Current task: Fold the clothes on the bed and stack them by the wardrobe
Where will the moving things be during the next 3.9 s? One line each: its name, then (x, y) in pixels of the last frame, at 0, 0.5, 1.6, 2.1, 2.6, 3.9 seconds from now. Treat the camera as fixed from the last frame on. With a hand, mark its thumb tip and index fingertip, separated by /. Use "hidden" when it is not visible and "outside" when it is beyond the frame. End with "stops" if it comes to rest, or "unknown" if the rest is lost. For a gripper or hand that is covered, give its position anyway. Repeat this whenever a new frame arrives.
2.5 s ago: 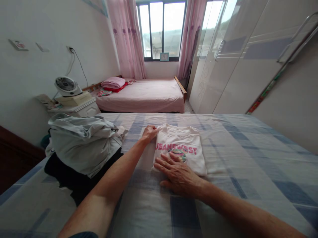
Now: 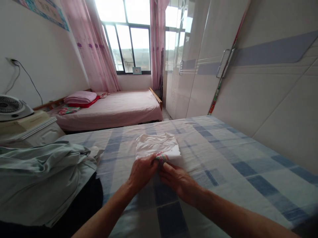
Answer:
white T-shirt with pink lettering: (158, 149) (172, 140) (220, 140) (218, 139) (218, 134) (218, 134)
left hand: (155, 162)/(158, 162) (142, 155)/(143, 150) (142, 156)/(142, 150) (142, 156)/(142, 150) (144, 156)/(143, 148) (135, 127)/(129, 123)
right hand: (165, 166)/(159, 165) (186, 131)/(188, 129) (240, 144)/(241, 140) (220, 133)/(222, 129) (192, 139)/(190, 130) (167, 123)/(171, 120)

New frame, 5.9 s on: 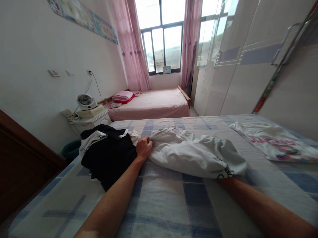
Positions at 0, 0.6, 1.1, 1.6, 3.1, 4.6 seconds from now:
pale grey-green shirt with black script: (191, 153) (196, 146) (184, 148) (188, 145) (173, 161) (172, 157)
left hand: (150, 141)/(151, 139) (125, 132)/(127, 130) (155, 138)/(156, 131) (143, 129)/(145, 129) (171, 153)/(171, 159) (178, 156)/(180, 151)

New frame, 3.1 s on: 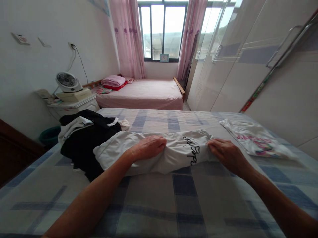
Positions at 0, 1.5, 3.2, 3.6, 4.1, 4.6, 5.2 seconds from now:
pale grey-green shirt with black script: (164, 153) (163, 150) (170, 131) (168, 135) (167, 133) (166, 129) (171, 133)
left hand: (164, 146)/(162, 152) (170, 149)/(172, 144) (145, 111)/(146, 107) (138, 133)/(139, 132) (128, 121)/(128, 121) (122, 106)/(121, 102) (131, 140)/(137, 133)
right hand: (210, 147)/(206, 147) (203, 137)/(202, 138) unknown

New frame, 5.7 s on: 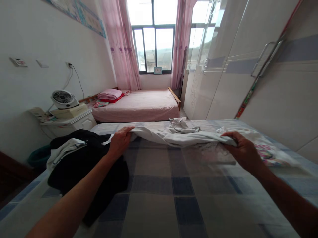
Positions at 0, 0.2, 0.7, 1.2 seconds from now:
pale grey-green shirt with black script: (176, 137) (181, 147) (177, 171) (173, 172)
left hand: (130, 132)/(135, 127) (124, 146)/(130, 144) (133, 156)/(134, 149) unknown
right hand: (224, 144)/(222, 138) (247, 159)/(242, 153) (221, 154)/(216, 153) (192, 131)/(194, 129)

